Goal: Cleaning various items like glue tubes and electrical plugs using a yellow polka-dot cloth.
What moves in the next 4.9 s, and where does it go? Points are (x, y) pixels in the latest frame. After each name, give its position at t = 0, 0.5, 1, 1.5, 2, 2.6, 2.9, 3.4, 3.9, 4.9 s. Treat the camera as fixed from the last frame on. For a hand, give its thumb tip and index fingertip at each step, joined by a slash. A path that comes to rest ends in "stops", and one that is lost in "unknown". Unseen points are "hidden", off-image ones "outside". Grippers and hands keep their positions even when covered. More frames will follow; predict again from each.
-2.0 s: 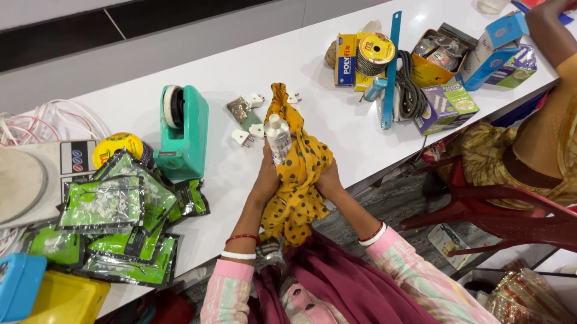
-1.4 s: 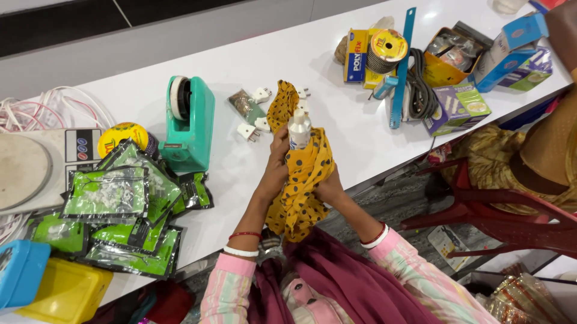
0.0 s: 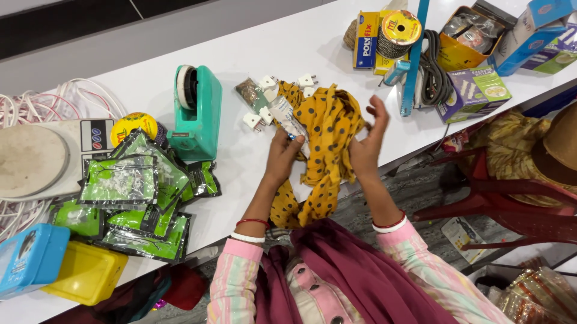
yellow polka-dot cloth: (325, 142) (309, 150) (315, 153) (315, 159) (326, 136) (300, 133) (307, 136) (319, 137) (307, 140) (316, 143)
left hand: (301, 136)/(300, 126) (302, 139)/(297, 124) (294, 137)/(296, 133) (302, 141)/(300, 131) (290, 130)/(293, 128) (301, 143)/(288, 115) (306, 145)/(294, 121) (309, 151)/(300, 126) (307, 142)/(301, 125) (310, 148)/(306, 131)
right hand: (342, 127)/(367, 98) (312, 155)/(315, 139) (298, 146)/(309, 115) (301, 146)/(306, 120) (343, 113)/(342, 99) (280, 145)/(294, 89) (292, 119)/(298, 98) (339, 90)/(318, 86) (283, 109)/(286, 81) (307, 111)/(308, 94)

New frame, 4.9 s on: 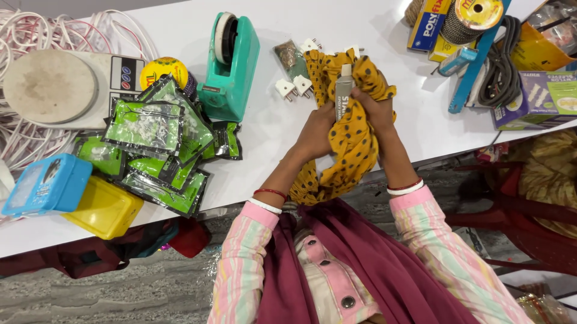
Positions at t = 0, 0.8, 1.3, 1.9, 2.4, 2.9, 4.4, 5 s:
white Araldite glue tube: (343, 103) (317, 89) (330, 86) (331, 99) (325, 95) (324, 96) (334, 93) (330, 92)
yellow polka-dot cloth: (355, 126) (346, 108) (354, 107) (361, 106) (358, 108) (358, 109) (354, 104) (349, 113)
left hand: (348, 130)/(348, 111) (328, 114)/(322, 83) (328, 105)/(335, 89) (339, 117)/(337, 100) (337, 108)/(332, 101) (328, 99)/(328, 102) (345, 114)/(334, 87) (331, 100)/(326, 76)
right hand: (354, 90)/(358, 72) (319, 135)/(346, 81) (335, 120)/(356, 85) (354, 107)/(371, 86) (355, 105)/(369, 84) (353, 109)/(369, 86) (357, 107)/(363, 82) (339, 126)/(350, 102)

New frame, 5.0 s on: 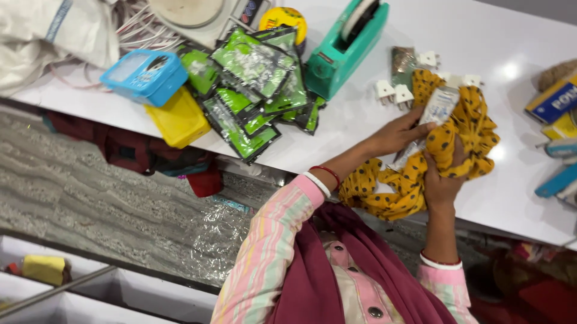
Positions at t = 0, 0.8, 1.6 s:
yellow polka-dot cloth: (444, 146) (450, 138) (456, 125)
left hand: (432, 126)/(435, 103) (442, 146)/(442, 106) (439, 114)/(444, 104)
right hand: (425, 153)/(451, 136) (440, 143)/(462, 131) (454, 120)/(478, 107)

